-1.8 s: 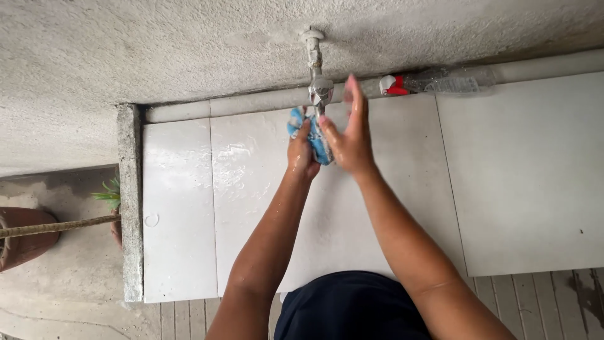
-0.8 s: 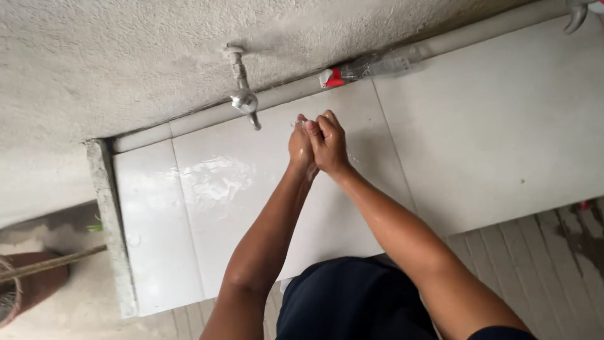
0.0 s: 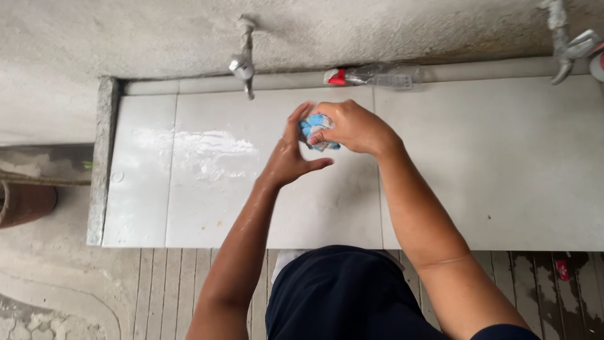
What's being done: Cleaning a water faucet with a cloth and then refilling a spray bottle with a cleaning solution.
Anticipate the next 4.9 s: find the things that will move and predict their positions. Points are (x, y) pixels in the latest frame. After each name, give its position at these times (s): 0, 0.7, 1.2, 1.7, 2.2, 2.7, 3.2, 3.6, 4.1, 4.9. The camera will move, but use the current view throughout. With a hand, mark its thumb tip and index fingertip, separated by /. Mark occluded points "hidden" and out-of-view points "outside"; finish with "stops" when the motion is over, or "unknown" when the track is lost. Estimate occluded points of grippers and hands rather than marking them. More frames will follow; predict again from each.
blue and white cloth: (318, 130) (302, 123) (311, 126) (309, 137) (307, 139) (306, 137) (271, 59) (266, 37) (278, 35) (267, 28)
left hand: (326, 152)/(301, 101) (310, 138)/(291, 106) (305, 124)/(299, 115) (301, 137)/(304, 129) (297, 146)/(296, 143) (308, 145)/(307, 153) (262, 66)/(253, 51) (249, 44)/(250, 40) (251, 39)/(253, 26) (251, 46)/(245, 31)
right hand: (312, 138)/(311, 119) (318, 133)/(312, 124) (307, 130)/(314, 124) (303, 162)/(304, 152) (307, 146)/(308, 132) (306, 124)/(307, 126) (275, 76)/(284, 34) (271, 36)/(272, 18) (280, 48)/(294, 19) (277, 44)/(267, 28)

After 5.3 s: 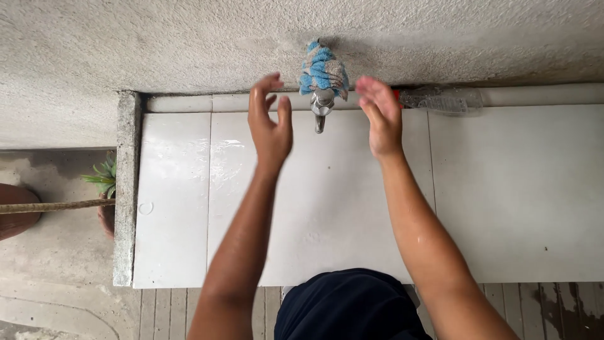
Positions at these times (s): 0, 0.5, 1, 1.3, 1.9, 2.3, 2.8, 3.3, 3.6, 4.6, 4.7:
clear plastic spray bottle: (444, 100) (444, 100) (435, 124) (422, 207) (549, 283) outside outside outside outside outside outside
white and red trigger spray head: (397, 97) (397, 97) (395, 139) (459, 187) outside outside outside outside outside outside outside
left hand: (289, 101)/(286, 86) (382, 135)/(382, 117) (405, 154)/(383, 117) (446, 210)/(436, 182) (574, 296)/(593, 274) outside outside outside outside outside outside
right hand: (365, 101)/(364, 80) (394, 118)/(401, 108) (411, 142)/(405, 137) (483, 200)/(481, 183) (594, 277)/(587, 277) outside outside outside outside outside outside

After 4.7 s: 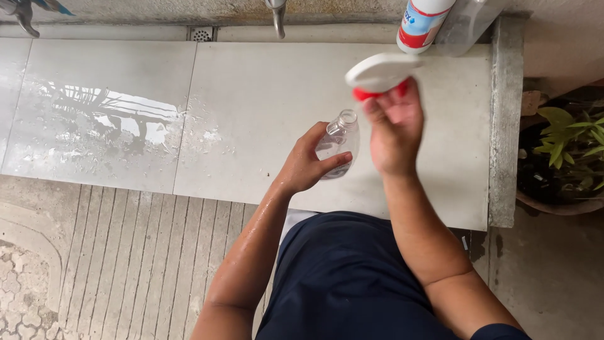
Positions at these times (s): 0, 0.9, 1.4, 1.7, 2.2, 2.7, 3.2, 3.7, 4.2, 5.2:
clear plastic spray bottle: (337, 149) (355, 127) (372, 90) (360, 61) (342, 65) (343, 114) (343, 133) (345, 138) (345, 137) (338, 137)
white and red trigger spray head: (380, 75) (380, 113) (370, 107) (364, 103) (364, 103) (364, 103) (364, 103) (364, 103) (364, 103) hidden
white bleach bottle with red and blue label: (422, 22) (422, 22) (422, 22) (410, 21) (387, 41) (483, 29) (474, 44) (457, 51) (463, 49) (442, 63)
left hand: (349, 157)/(341, 134) (367, 133)/(357, 106) (386, 95)/(382, 71) (384, 49)/(379, 25) (359, 50)/(351, 32) (357, 119)/(353, 94) (360, 140)/(351, 108) (361, 145)/(350, 112) (360, 147)/(348, 114) (354, 142)/(343, 102)
right hand: (369, 102)/(388, 75) (375, 121)/(394, 105) (408, 51)/(397, 56) (432, 35)/(389, 33) (420, 21)/(387, 17) (495, 38)/(480, 9) (450, 75)/(482, 19) (431, 75)/(471, 19) (421, 73)/(463, 30) (391, 97)/(426, 64)

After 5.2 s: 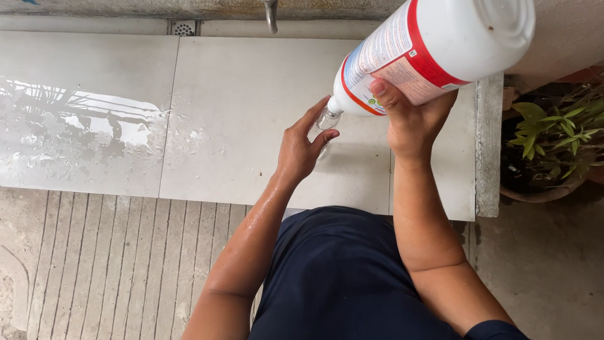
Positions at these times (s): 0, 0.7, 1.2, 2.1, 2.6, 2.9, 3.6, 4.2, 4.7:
white bleach bottle with red and blue label: (425, 52) (399, 55) (407, 59) (394, 57) (387, 58) (383, 56) (385, 52) (378, 56) (379, 67)
left hand: (341, 134)/(329, 95) (332, 118)/(334, 90) (333, 118)/(332, 86) (330, 116)/(328, 88) (334, 118)/(330, 93) (336, 118)/(331, 95) (333, 125)/(335, 100) (331, 121)/(331, 102) (330, 126)/(333, 115)
right hand: (376, 85)/(410, 53) (348, 94)/(376, 65) (367, 134)/(392, 31) (348, 117)/(369, 61) (338, 120)/(362, 63) (336, 118)/(359, 63) (346, 126)/(361, 61) (349, 134)/(359, 64) (340, 135)/(352, 79)

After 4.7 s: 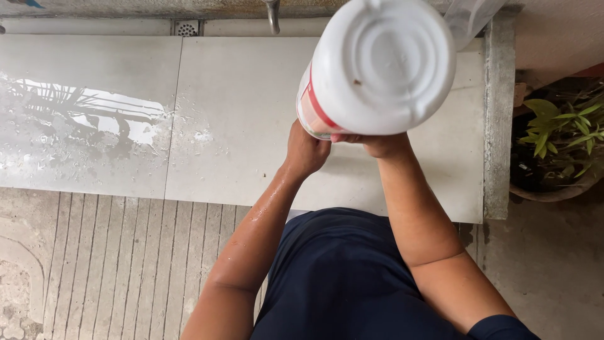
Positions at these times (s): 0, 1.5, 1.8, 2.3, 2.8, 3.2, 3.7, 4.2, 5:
clear plastic spray bottle: hidden hidden hidden (335, 157) (351, 155) (342, 141) (339, 146) stops
white bleach bottle with red and blue label: (373, 71) (372, 65) (375, 66) (408, 53) (329, 57) (391, 48) (388, 49) (421, 40) (370, 52)
left hand: (329, 128)/(332, 116) (337, 125)/(318, 97) (332, 128)/(324, 100) (348, 138)/(332, 116) (351, 141)/(352, 128) (348, 135)/(342, 112) (355, 146)/(338, 95) (278, 113)/(309, 75) (352, 132)/(333, 49)
right hand: (337, 139)/(348, 81) (327, 144)/(362, 65) (319, 141)/(357, 73) (377, 114)/(399, 47) (322, 137)/(364, 54) (361, 112)/(383, 45) (370, 111)/(372, 51) (392, 108)/(403, 42) (357, 122)/(365, 43)

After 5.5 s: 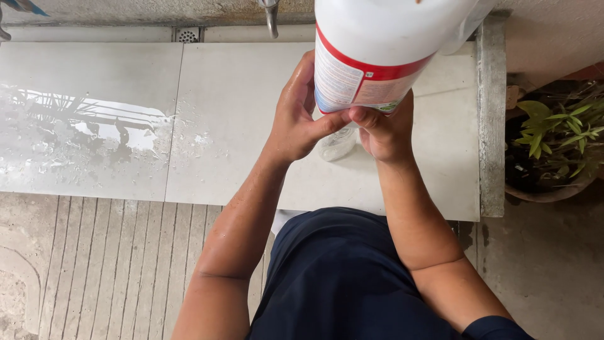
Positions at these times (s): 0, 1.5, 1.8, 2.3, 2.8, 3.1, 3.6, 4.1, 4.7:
white bleach bottle with red and blue label: (377, 49) (396, 55) (400, 54) (410, 63) (401, 55) (407, 61) stops
left hand: (353, 118)/(336, 53) (362, 119)/(342, 55) (365, 112)/(346, 53) (364, 109)/(350, 60) (363, 118)/(341, 51) (364, 109)/(345, 56) (359, 104)/(344, 54) (363, 111)/(345, 57) (361, 107)/(344, 61)
right hand: (359, 112)/(366, 53) (369, 116)/(371, 62) (371, 111)/(376, 63) (371, 113)/(392, 61) (369, 117)/(379, 61) (373, 114)/(380, 65) (369, 113)/(381, 70) (371, 116)/(385, 63) (369, 115)/(378, 74)

